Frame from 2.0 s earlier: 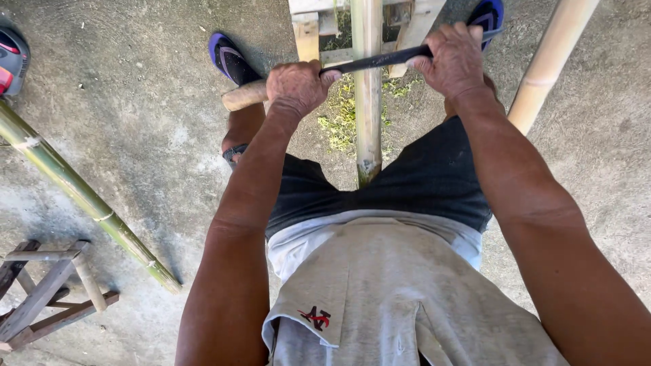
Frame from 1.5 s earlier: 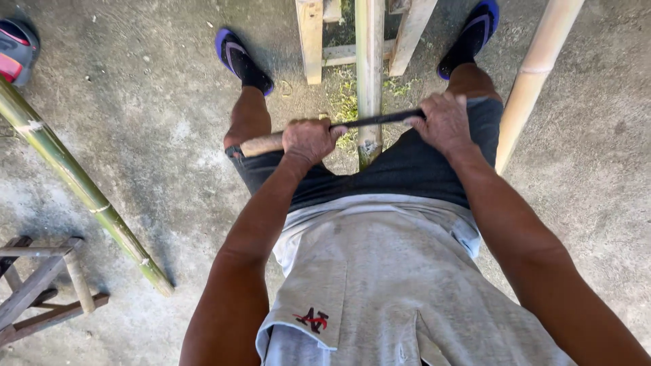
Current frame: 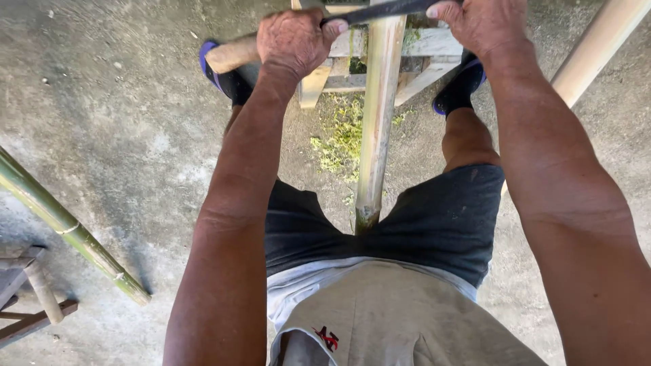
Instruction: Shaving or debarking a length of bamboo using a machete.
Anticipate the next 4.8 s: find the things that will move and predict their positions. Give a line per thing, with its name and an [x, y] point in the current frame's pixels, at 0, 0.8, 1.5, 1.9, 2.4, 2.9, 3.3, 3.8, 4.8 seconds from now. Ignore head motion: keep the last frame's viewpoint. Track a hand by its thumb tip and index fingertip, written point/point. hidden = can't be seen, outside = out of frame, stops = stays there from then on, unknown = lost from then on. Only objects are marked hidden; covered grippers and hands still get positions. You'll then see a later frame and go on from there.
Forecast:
machete with wooden handle: [364, 14] [369, 38] [369, 45] [369, 62] [364, 147] [353, 199] [363, 124] outside [367, 93]
left hand: [347, 28]/[318, 33] [343, 51]/[312, 57] [336, 56]/[310, 53] [334, 75]/[306, 78] [340, 159]/[314, 157] [336, 206]/[316, 203] [342, 131]/[317, 141] outside/[321, 6] [340, 106]/[314, 109]

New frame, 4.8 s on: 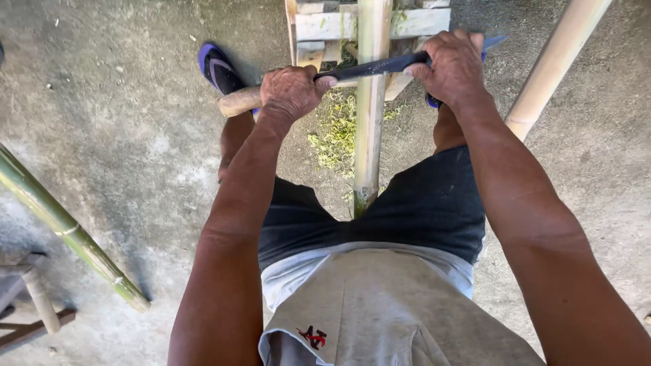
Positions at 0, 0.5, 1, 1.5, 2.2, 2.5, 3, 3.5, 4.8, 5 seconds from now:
machete with wooden handle: [361, 70] [357, 146] [359, 194] [359, 172] [349, 34] [341, 8] [341, 22] [347, 113] [332, 21] [350, 48]
left hand: [335, 81]/[310, 87] [337, 154]/[314, 153] [340, 196]/[319, 196] [340, 177]/[319, 181] [318, 53]/[298, 70] [310, 27]/[288, 45] [312, 48]/[291, 59] [319, 127]/[297, 133] [324, 35]/[295, 44] [322, 67]/[298, 75]
right hand: [405, 74]/[425, 64] [399, 151]/[417, 137] [399, 197]/[414, 186] [398, 176]/[417, 165] [397, 32]/[414, 22] outside [393, 13]/outside [384, 114]/[416, 102] unknown

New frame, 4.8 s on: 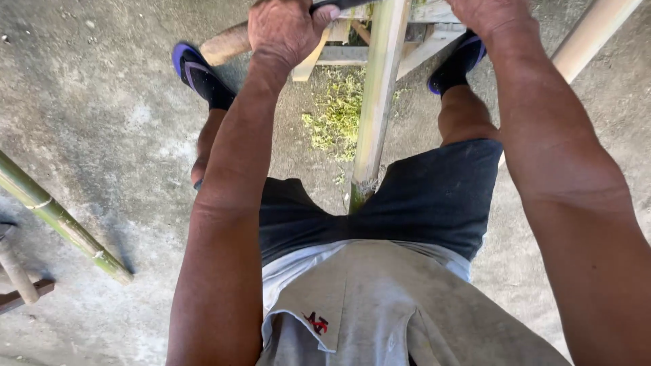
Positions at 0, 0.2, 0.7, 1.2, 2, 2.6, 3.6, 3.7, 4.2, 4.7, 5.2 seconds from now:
machete with wooden handle: [349, 2] [367, 34] [358, 133] [359, 29] [360, 127] [371, 88] [370, 153] [371, 157] [369, 166] [372, 163] [375, 125]
left hand: [340, 18]/[305, 25] [336, 55]/[305, 61] [334, 141]/[305, 149] [321, 51]/[294, 67] [333, 133]/[307, 139] [339, 99]/[311, 106] [349, 158]/[321, 162] [349, 165]/[324, 164] [348, 170]/[322, 174] [351, 169]/[323, 176] [346, 137]/[322, 139]

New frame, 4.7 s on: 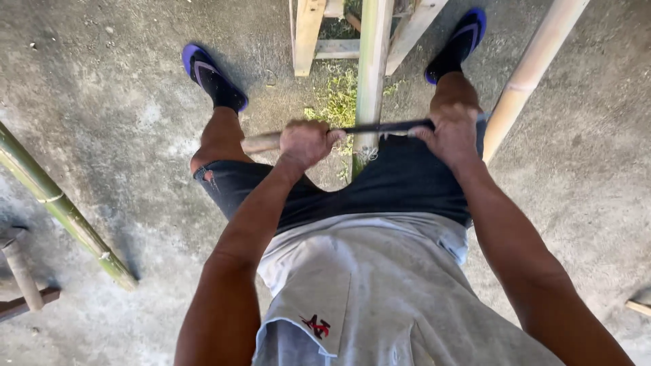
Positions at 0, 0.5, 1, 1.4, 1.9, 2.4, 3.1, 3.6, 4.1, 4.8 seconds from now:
machete with wooden handle: [366, 128] [368, 88] [364, 98] [366, 140] [338, 7] [136, 68] [149, 23] [168, 39] [186, 90] [231, 152]
left hand: [346, 133]/[319, 144] [339, 100]/[316, 107] [337, 111]/[313, 119] [344, 141]/[321, 146] [310, 59]/[304, 75] [169, 104]/[205, 119] [187, 76]/[218, 94] [190, 75]/[220, 92] [217, 111]/[235, 123] [264, 197]/[258, 180]
right hand: [411, 131]/[429, 120] [409, 98]/[429, 86] [405, 110]/[430, 103] [410, 142]/[431, 132] [393, 70]/[407, 34] [331, 134]/[335, 124] outside [356, 32]/outside [348, 159]/[346, 136] [367, 123]/[394, 101]

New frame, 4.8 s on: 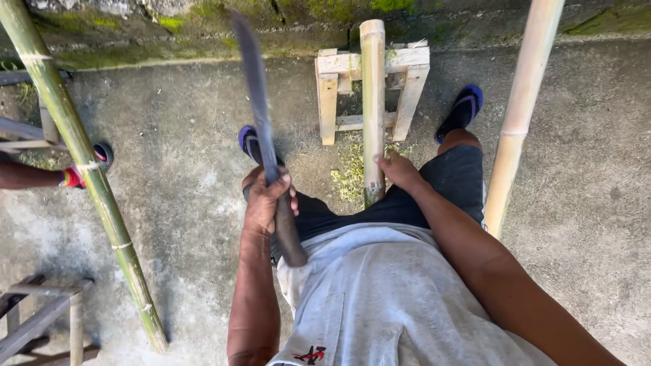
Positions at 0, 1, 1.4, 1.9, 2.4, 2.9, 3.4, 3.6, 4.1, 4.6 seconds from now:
machete with wooden handle: [265, 140] [296, 129] [305, 123] [302, 132] [315, 135] [339, 131] [323, 148] [312, 164] [312, 163] [336, 136]
partly shaved bamboo pole: [373, 120] [378, 113] [382, 107] [381, 111] stops
left hand: [285, 175]/[282, 169] [313, 145]/[310, 145] [321, 142]/[318, 141] [322, 150]/[317, 148] [329, 157]/[327, 159] [354, 183]/[351, 173] [341, 187]/[340, 184] [331, 190]/[331, 190] [321, 178]/[330, 185] [343, 160]/[345, 168]
right hand: [375, 155]/[398, 142] [369, 148]/[366, 148] [366, 137]/[376, 133] [365, 140]/[376, 132] [369, 120]/[381, 105] [348, 64]/[350, 72] [389, 131]/[393, 134] [533, 155]/[533, 160] [519, 263]/[527, 277] [510, 178]/[522, 168]

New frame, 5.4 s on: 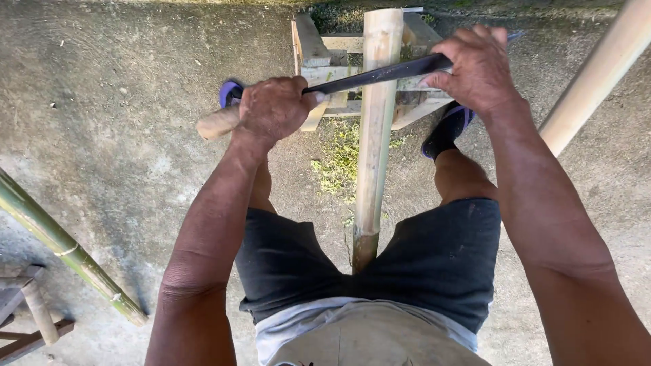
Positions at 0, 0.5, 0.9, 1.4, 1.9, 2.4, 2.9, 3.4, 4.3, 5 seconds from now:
machete with wooden handle: [360, 79] [367, 4] [368, 7] [362, 6] [359, 4] [359, 14] [367, 13] [368, 20] [365, 98] [365, 155]
left hand: [323, 96]/[301, 104] [338, 21]/[312, 25] [335, 20]/[302, 28] [333, 22]/[305, 28] [332, 18]/[311, 17] [338, 26]/[310, 26] [340, 24]/[311, 29] [340, 27]/[305, 37] [336, 114]/[305, 114] [333, 172]/[303, 171]
right hand: [424, 83]/[434, 67] [441, 13]/outside [438, 12]/outside [436, 6]/[461, 1] [436, 3]/outside [429, 13]/[446, 6] [437, 15]/[451, 8] [432, 28]/outside [429, 97]/[449, 75] [428, 159]/[444, 150]

